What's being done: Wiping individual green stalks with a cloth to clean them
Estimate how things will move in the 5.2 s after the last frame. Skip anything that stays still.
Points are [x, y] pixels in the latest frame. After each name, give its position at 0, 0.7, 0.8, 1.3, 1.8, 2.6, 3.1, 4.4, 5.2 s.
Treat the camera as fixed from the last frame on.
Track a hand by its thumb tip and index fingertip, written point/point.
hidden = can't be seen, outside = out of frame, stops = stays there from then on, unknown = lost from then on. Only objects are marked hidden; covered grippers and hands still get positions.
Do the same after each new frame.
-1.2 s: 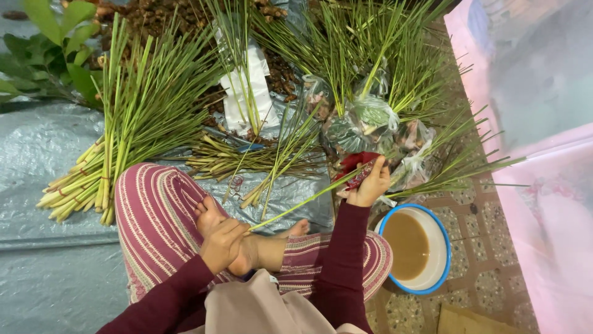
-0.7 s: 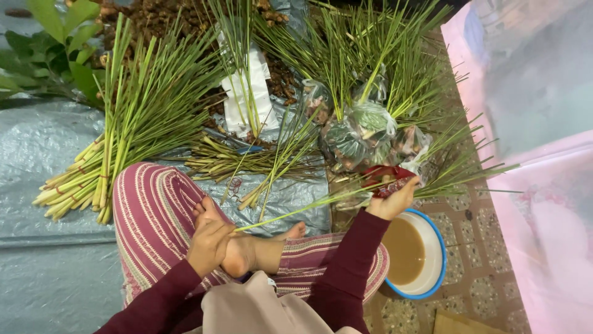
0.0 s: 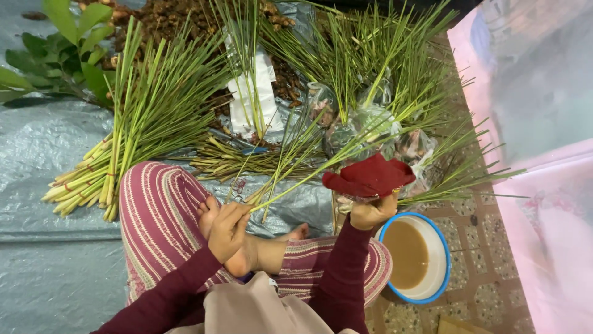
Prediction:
green lemongrass stalk: [324, 167] [341, 176] [341, 179] [338, 177] [330, 194] [306, 154] [328, 169] [327, 188] [294, 197]
dark red cloth: [370, 177] [339, 183] [339, 183] [338, 181] [372, 183] [370, 176] [322, 178] [345, 182] [405, 187]
left hand: [249, 214]/[256, 208] [256, 221]/[266, 216] [257, 222]/[266, 218] [258, 224]/[267, 224] [244, 235]/[253, 233] [229, 209]/[235, 202] [255, 210]/[260, 204] [242, 224]/[249, 220] [208, 237]/[215, 233]
right hand: [350, 205]/[378, 178] [348, 176]/[337, 168] [353, 179]/[338, 172] [343, 167]/[341, 167] [392, 174]/[376, 168] [397, 169]/[377, 163] [324, 167]/[322, 170] [360, 165]/[355, 170] [428, 189]/[423, 182]

